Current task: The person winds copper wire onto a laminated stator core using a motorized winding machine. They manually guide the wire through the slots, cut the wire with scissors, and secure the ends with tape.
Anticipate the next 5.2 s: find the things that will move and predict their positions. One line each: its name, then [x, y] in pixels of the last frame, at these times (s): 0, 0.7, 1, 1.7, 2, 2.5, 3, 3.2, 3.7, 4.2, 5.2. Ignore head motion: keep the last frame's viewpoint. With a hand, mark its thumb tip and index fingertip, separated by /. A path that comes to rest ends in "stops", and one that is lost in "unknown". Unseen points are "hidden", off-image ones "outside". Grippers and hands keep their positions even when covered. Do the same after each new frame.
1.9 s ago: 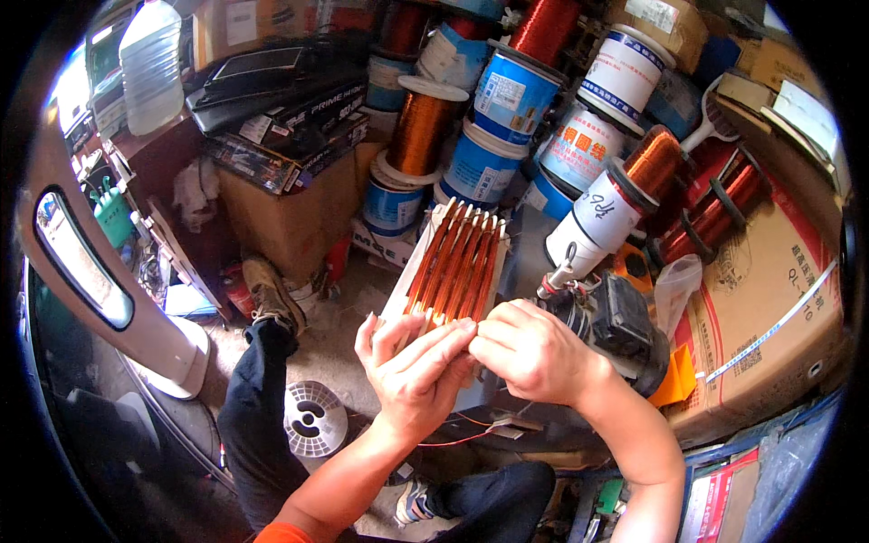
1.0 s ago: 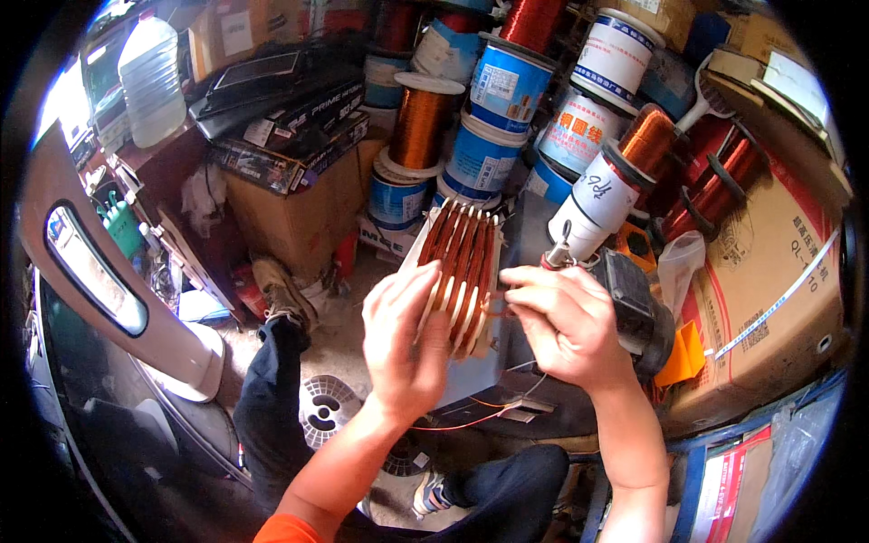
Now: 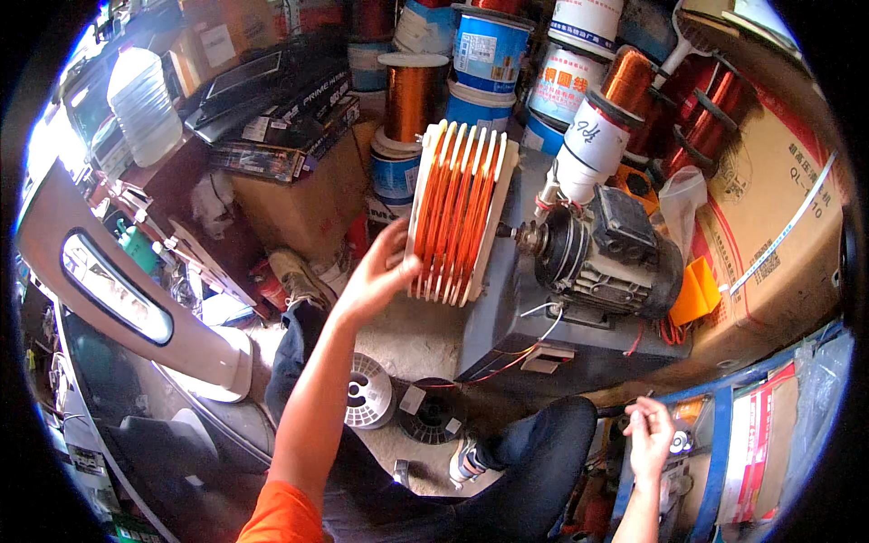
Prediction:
white slotted winding form with copper coils: [459, 212] [458, 238] [443, 224] [452, 234] [454, 231] [458, 223] [464, 221] stops
red-handled scissors: [671, 329] [671, 329] [671, 329] [669, 331] [664, 342] [587, 396] [407, 325] [406, 315] [417, 300] [424, 291] [431, 292]
left hand: [414, 254]/[399, 218] [422, 292]/[391, 224] [408, 253]/[380, 191] [419, 299]/[394, 236] [423, 286]/[398, 224] [430, 253]/[413, 198] [430, 248]/[422, 195] stops
right hand: [634, 412]/[637, 401] [653, 336]/[659, 332] [668, 328]/[673, 326] [673, 321]/[678, 317] [666, 348]/[669, 336] [554, 411]/[578, 377] [396, 333]/[412, 316] [408, 320]/[421, 307] [421, 298]/[434, 285] [429, 281]/[440, 274] [433, 269]/[441, 267]

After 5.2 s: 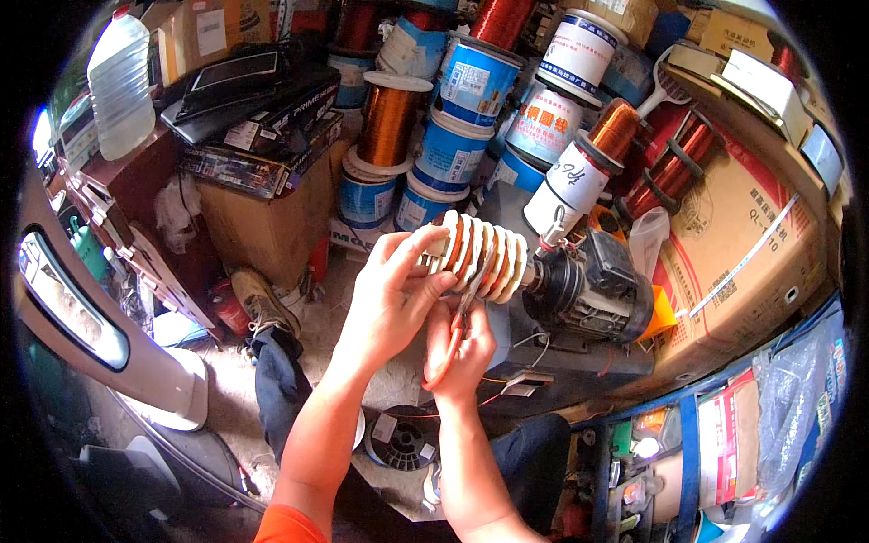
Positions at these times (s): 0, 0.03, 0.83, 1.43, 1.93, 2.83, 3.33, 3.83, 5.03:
white slotted winding form with copper coils: [482, 257] [482, 257] [458, 271] [456, 262] [466, 239] [460, 265] [460, 267] [462, 265] [464, 260]
red-handled scissors: [455, 331] [455, 331] [629, 386] [620, 359] [629, 359] stops
left hand: [442, 279]/[440, 231] [442, 279]/[440, 231] [414, 319]/[405, 268] [416, 322]/[394, 297] [455, 299]/[396, 213] [427, 335]/[420, 275] [464, 344]/[428, 272] [468, 337]/[475, 320] [472, 320]/[476, 314]
right hand: [438, 305]/[444, 302] [438, 304]/[444, 303] [615, 382]/[629, 372] [630, 350]/[637, 344] [555, 324]/[557, 328] [396, 350]/[411, 343] [455, 443]/[451, 432] [465, 493]/[450, 478] [656, 246]/[659, 216]

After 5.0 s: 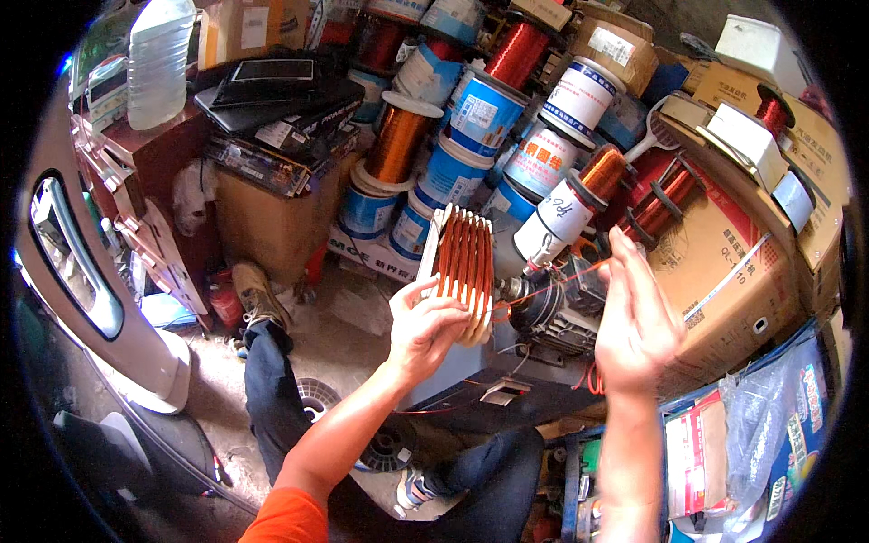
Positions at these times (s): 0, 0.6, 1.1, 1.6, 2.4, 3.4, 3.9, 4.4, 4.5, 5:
left hand: [462, 324]/[467, 318] [462, 318]/[465, 312] [451, 313]/[456, 291] [440, 313]/[449, 288] [454, 316]/[461, 290] [392, 266]/[395, 265] [450, 201]/[442, 216] [434, 220]/[433, 214] [428, 217]/[428, 215] [410, 207]/[409, 217]
right hand: [619, 264]/[623, 241] [524, 297]/[513, 276] [467, 308]/[457, 275] [470, 316]/[467, 318] [470, 317]/[466, 308] [490, 223]/[520, 184] [481, 269]/[507, 220] [476, 275]/[502, 230] stops

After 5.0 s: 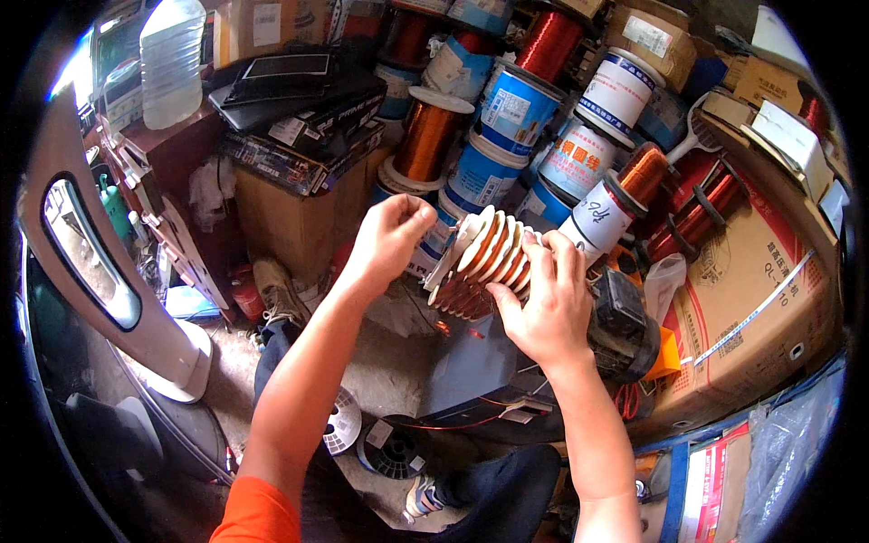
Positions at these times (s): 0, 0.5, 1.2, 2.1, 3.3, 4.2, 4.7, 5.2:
white slotted winding form with copper coils: [481, 263] [480, 262] [474, 288] [489, 288] [506, 257] [505, 256] [497, 251] [506, 253]
left hand: [432, 208]/[432, 219] [464, 210]/[462, 212] [453, 363]/[452, 288] [471, 326]/[454, 259] [483, 294]/[483, 280] [492, 276]/[494, 264] [490, 281]/[495, 269] [473, 269]/[495, 254]
right hand: [500, 285]/[529, 238] [510, 263]/[537, 219] [575, 331]/[569, 318] [595, 508]/[596, 492] [615, 123]/[585, 90] [480, 349]/[466, 335] [502, 272]/[508, 287] [482, 273]/[470, 260]

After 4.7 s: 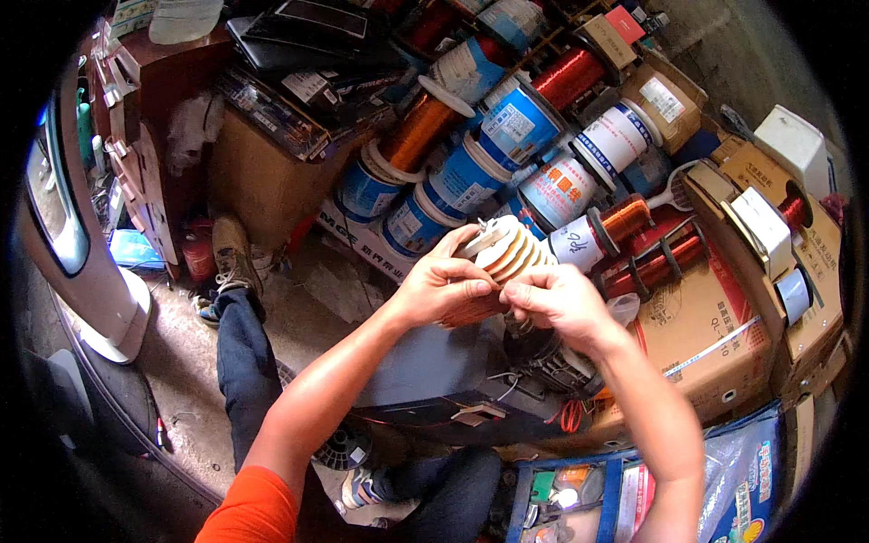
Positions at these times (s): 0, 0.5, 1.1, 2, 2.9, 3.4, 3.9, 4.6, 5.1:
white slotted winding form with copper coils: [500, 266] [510, 270] [505, 275] [465, 277] [461, 268] [496, 288] [481, 298] [472, 283] [467, 271]
left hand: [485, 292]/[491, 282] [479, 279]/[497, 268] [467, 278]/[464, 288] [411, 339]/[409, 274] [397, 320]/[403, 265] [456, 339]/[424, 258] [440, 325]/[418, 276] [415, 332]/[400, 295] [408, 320]/[410, 282]
right hand: [506, 287]/[506, 302] [484, 284]/[474, 269] [472, 301]/[480, 300] [454, 377]/[467, 364] [490, 350]/[502, 337] [507, 334]/[541, 310] [486, 357]/[511, 348] [483, 366]/[489, 369] [536, 305]/[554, 288]

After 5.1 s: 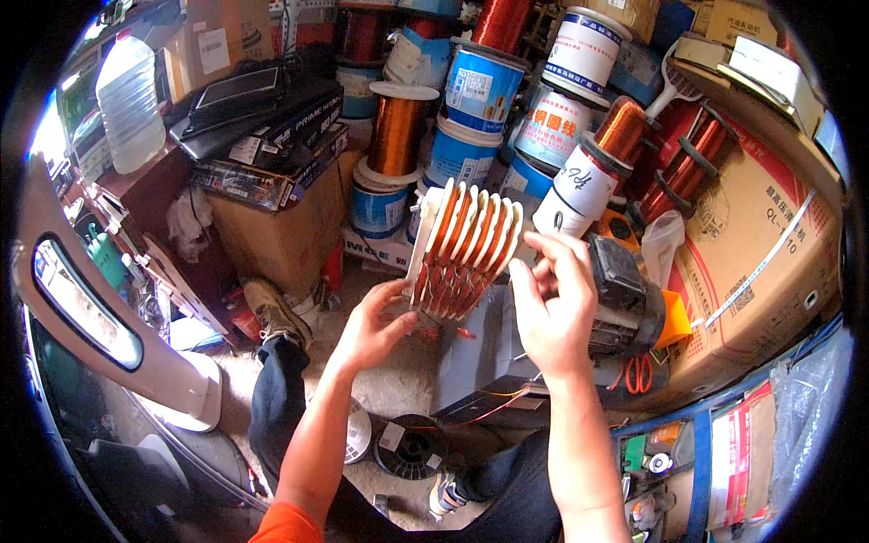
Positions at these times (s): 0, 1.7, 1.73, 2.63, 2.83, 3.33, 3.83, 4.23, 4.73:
left hand: [416, 320]/[410, 281] [427, 305]/[420, 292] [427, 305]/[420, 292] [471, 281]/[467, 271] [469, 281]/[468, 268] [467, 281]/[467, 268] [463, 274]/[460, 257] stops
right hand: [518, 266]/[532, 239] [493, 200]/[503, 203] [493, 203]/[503, 204] [509, 232]/[510, 231] [509, 223]/[510, 225] [494, 191]/[497, 198] [495, 191]/[499, 201] [491, 190]/[498, 195] [484, 196]/[491, 201]

